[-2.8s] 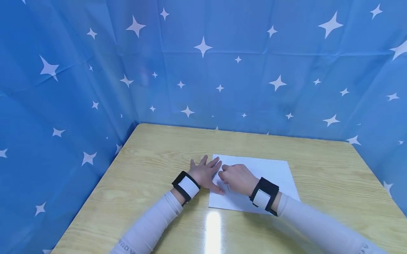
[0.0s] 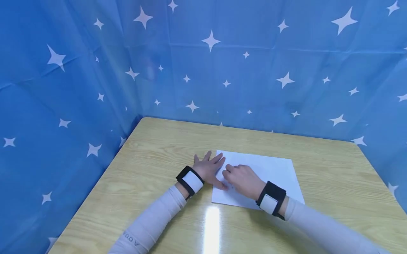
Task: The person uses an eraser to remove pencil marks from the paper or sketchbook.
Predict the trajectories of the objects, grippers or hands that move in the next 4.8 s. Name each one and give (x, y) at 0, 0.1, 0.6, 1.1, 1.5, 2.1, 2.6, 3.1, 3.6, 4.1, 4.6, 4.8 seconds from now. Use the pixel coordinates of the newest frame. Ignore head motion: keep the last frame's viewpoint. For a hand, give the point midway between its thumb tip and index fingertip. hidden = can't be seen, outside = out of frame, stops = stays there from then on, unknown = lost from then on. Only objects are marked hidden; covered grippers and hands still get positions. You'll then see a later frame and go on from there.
small white eraser: hidden hidden hidden hidden hidden (243, 182) (249, 184) (255, 185) (262, 187) (243, 184) hidden hidden
right hand: (229, 176) (244, 179) (230, 177) (243, 180) (245, 181) (242, 180) (232, 179) (249, 181) (257, 185) (242, 183) (231, 183) (237, 185)

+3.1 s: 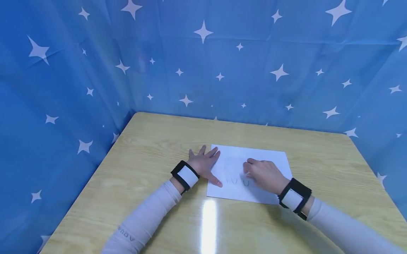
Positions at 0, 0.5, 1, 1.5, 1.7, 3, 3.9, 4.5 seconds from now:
small white eraser: (249, 179) (256, 181) (237, 178) hidden hidden hidden (257, 183) (251, 184)
right hand: (243, 176) (251, 179) (236, 178) (225, 178) (232, 179) (233, 178) (253, 180) (247, 182)

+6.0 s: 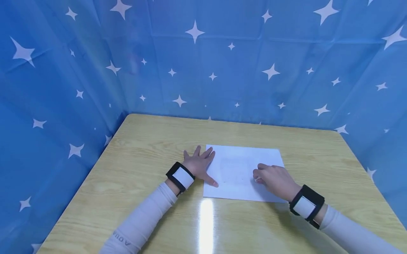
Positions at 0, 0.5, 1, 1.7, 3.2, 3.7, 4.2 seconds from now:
small white eraser: (256, 180) (235, 160) hidden hidden (242, 167) hidden hidden
right hand: (251, 178) (234, 159) (221, 157) (220, 159) (239, 167) (231, 176) (221, 179)

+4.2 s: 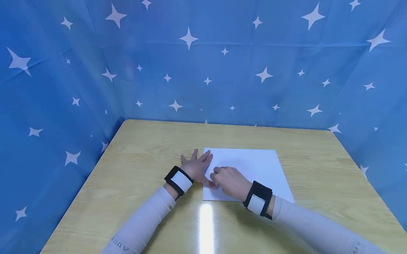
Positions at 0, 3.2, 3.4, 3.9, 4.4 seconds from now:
small white eraser: hidden (240, 182) (254, 181) (241, 171) hidden
right hand: (219, 181) (240, 181) (249, 181) (239, 171) unknown

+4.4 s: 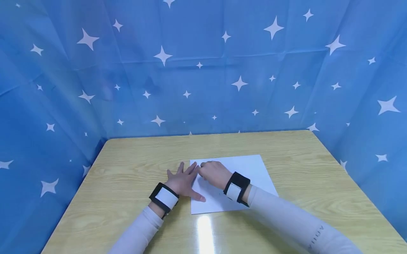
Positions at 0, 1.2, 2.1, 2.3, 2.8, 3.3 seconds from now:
small white eraser: hidden (235, 175) (237, 177) (237, 177) (235, 161) (274, 125)

